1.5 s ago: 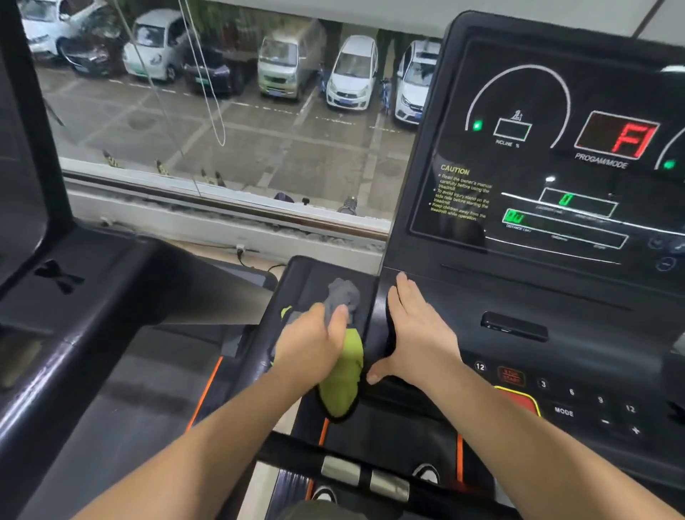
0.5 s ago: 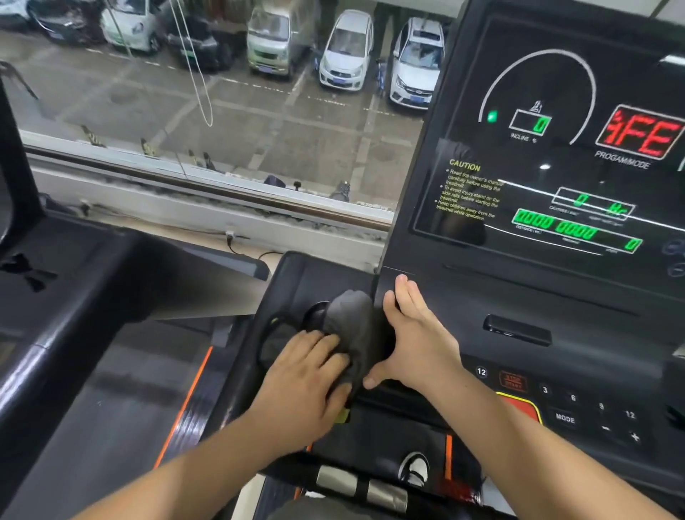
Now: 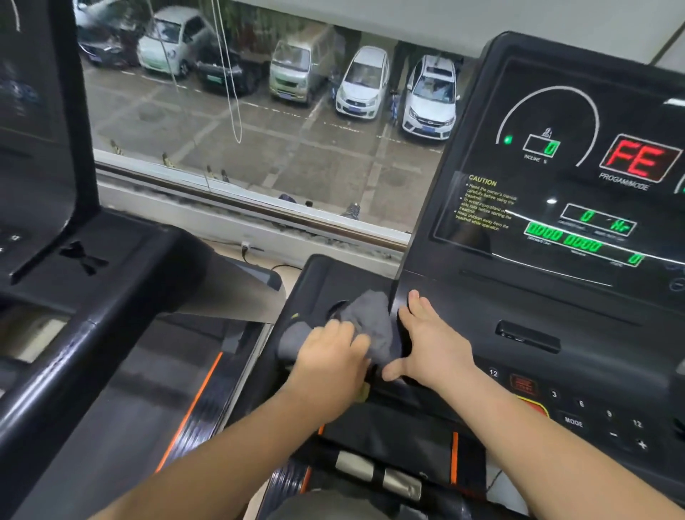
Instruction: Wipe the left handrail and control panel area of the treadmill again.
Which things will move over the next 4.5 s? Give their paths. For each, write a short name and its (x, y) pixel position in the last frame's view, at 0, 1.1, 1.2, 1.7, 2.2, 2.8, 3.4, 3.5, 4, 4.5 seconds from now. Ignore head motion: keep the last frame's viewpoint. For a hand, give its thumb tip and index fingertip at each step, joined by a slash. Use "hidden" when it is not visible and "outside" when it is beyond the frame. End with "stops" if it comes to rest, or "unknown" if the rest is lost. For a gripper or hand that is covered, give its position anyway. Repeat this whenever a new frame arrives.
gray and green cleaning cloth: (359, 325) (353, 329) (347, 333) (396, 299) (285, 342) (279, 347) (263, 356) (262, 357) (236, 414) (235, 424)
left hand: (359, 363)/(350, 359) (360, 359)/(344, 361) (330, 335)/(323, 350) (414, 337)/(403, 319) (288, 363)/(272, 352) (288, 402)/(268, 361) (276, 421)/(253, 386) (276, 397)/(252, 370) (250, 452)/(218, 422) (263, 486)/(224, 441)
right hand: (379, 371)/(401, 293) (384, 367)/(410, 290) (403, 354)/(422, 316) (455, 319)/(443, 336) (337, 355)/(337, 340) (324, 371)/(336, 352) (325, 371)/(329, 340) (323, 370)/(329, 345) (317, 469)/(336, 450) (317, 469)/(335, 450)

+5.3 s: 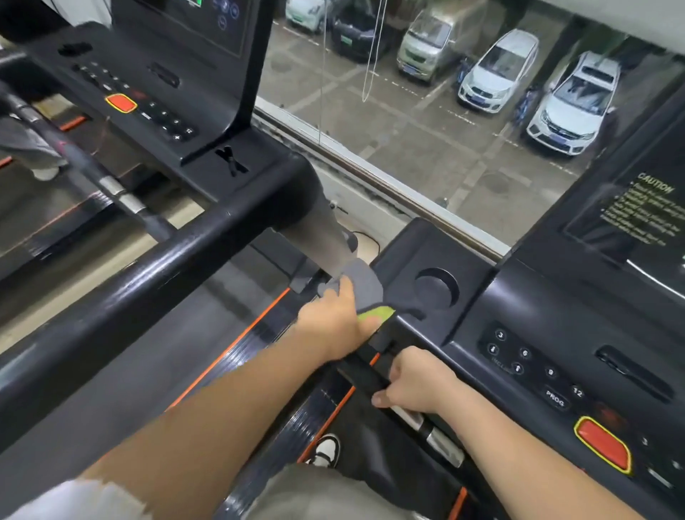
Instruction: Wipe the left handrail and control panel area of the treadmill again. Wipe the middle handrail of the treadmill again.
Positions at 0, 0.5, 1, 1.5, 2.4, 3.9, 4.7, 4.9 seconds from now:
gray and green cleaning cloth: (360, 289) (349, 291) (366, 291) (379, 285) (206, 482) outside outside outside
left hand: (379, 312)/(339, 275) (371, 324)/(358, 293) (373, 335)/(343, 273) (374, 333)/(367, 271) outside/(187, 460) outside outside outside
right hand: (374, 398)/(400, 390) (371, 401)/(398, 393) (374, 397)/(400, 392) (373, 399)/(398, 392) (337, 441)/(337, 408) outside outside outside

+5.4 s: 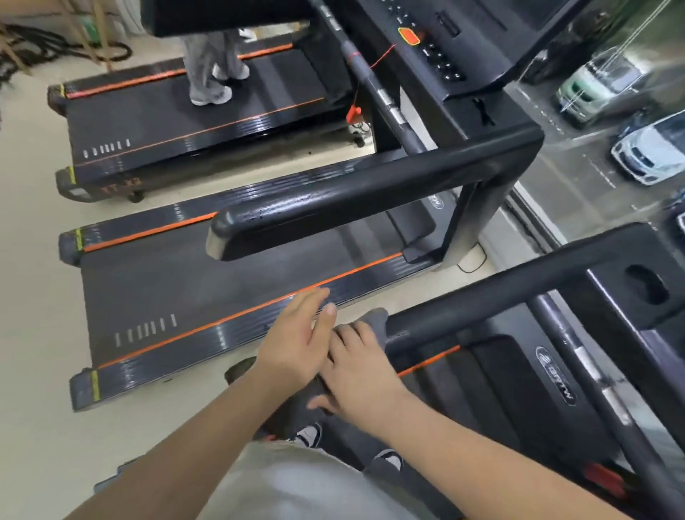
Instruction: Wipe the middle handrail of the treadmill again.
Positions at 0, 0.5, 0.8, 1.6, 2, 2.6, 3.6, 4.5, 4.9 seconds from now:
gray and green cleaning cloth: (321, 381) (487, 305) (520, 296) (608, 262) (588, 275) (570, 293) (616, 385) (566, 317) (583, 366)
left hand: (329, 307)/(327, 295) (487, 310)/(474, 300) (532, 316)/(508, 303) (557, 296)/(563, 278) (551, 334)/(546, 323) (591, 358)/(577, 345) (582, 382)/(605, 381) (563, 390)/(589, 347) (561, 371)/(591, 349)
right hand: (314, 409)/(318, 345) (500, 317)/(496, 276) (551, 292)/(522, 255) (621, 290)/(624, 263) (614, 389)/(614, 390) (623, 434)/(637, 424) (623, 435)/(635, 433) (621, 437)/(641, 438) (621, 437)/(642, 439)

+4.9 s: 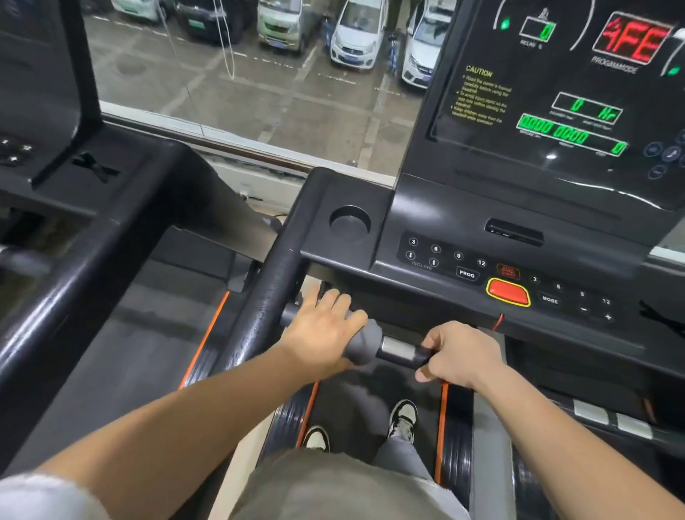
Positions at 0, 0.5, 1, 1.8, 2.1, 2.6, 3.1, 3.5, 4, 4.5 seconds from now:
gray and green cleaning cloth: (359, 338) (337, 363) (344, 343) (349, 336) (345, 322) (419, 357) (444, 366) (435, 359) (452, 396) (469, 377)
left hand: (348, 359)/(353, 316) (337, 362)/(344, 345) (338, 352)/(348, 328) (333, 343)/(338, 319) (347, 374)/(343, 317) (397, 392)/(411, 335) (425, 390)/(432, 341) (416, 397)/(424, 349) (445, 385)/(445, 355) (464, 390)/(461, 364)
right hand: (414, 375)/(428, 358) (417, 371)/(429, 362) (414, 374)/(424, 353) (418, 371)/(423, 330) (465, 382)/(472, 351) (496, 402)/(501, 379) (498, 407)/(503, 379) (495, 405)/(500, 373) stops

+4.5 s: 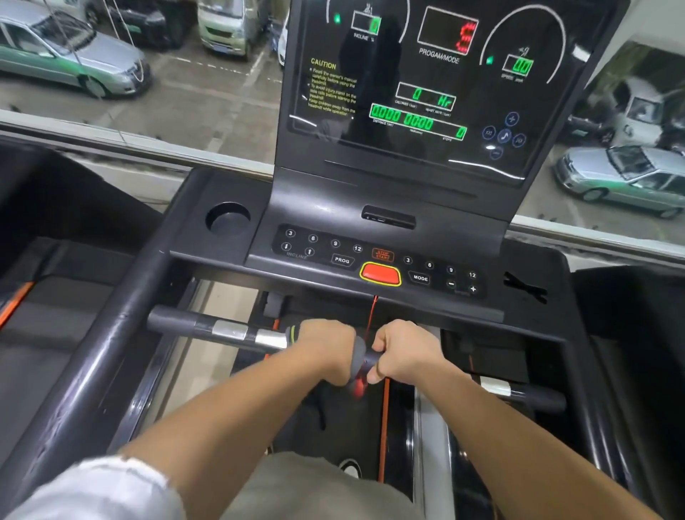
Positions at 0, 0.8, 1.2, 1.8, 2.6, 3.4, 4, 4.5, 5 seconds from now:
gray and green cleaning cloth: (348, 359) (344, 367) (247, 321) (235, 314) (417, 343) (421, 377) (420, 379) (426, 376) (424, 365)
left hand: (341, 372)/(343, 348) (338, 376)/(345, 333) (252, 327)/(236, 327) (230, 324)/(225, 324) (418, 395)/(414, 368) (410, 397)/(410, 369) (416, 396)/(417, 374) (415, 389)/(415, 368) (432, 409)/(436, 360)
right hand: (368, 380)/(375, 351) (367, 376)/(376, 355) (367, 376)/(374, 354) (371, 381)/(376, 363) (446, 391)/(451, 376) (440, 387)/(444, 371) (440, 389)/(444, 368) (471, 398)/(469, 364) (484, 396)/(491, 388)

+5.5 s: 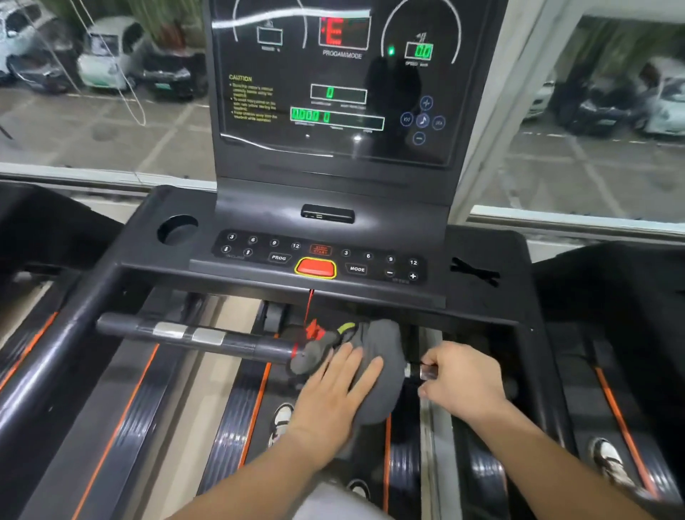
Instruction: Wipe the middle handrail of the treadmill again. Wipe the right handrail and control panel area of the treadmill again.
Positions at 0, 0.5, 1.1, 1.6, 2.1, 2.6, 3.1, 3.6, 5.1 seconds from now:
gray and green cleaning cloth: (369, 359) (370, 358) (363, 354) (396, 365) (354, 356) (449, 387) (480, 414) (483, 410) (474, 361)
left hand: (338, 416)/(367, 359) (350, 417)/(366, 353) (329, 395)/(363, 345) (384, 407)/(404, 348) (373, 391)/(372, 339) (470, 389)/(446, 348) (519, 368)/(494, 360) (511, 361)/(486, 367) (491, 399)/(482, 371)
right hand: (425, 383)/(429, 376) (462, 389)/(453, 365) (455, 389)/(454, 362) (445, 387)/(444, 364) (419, 397)/(419, 356) (482, 389)/(473, 365) (541, 393)/(549, 398) (544, 389)/(559, 388) (547, 391)/(564, 387)

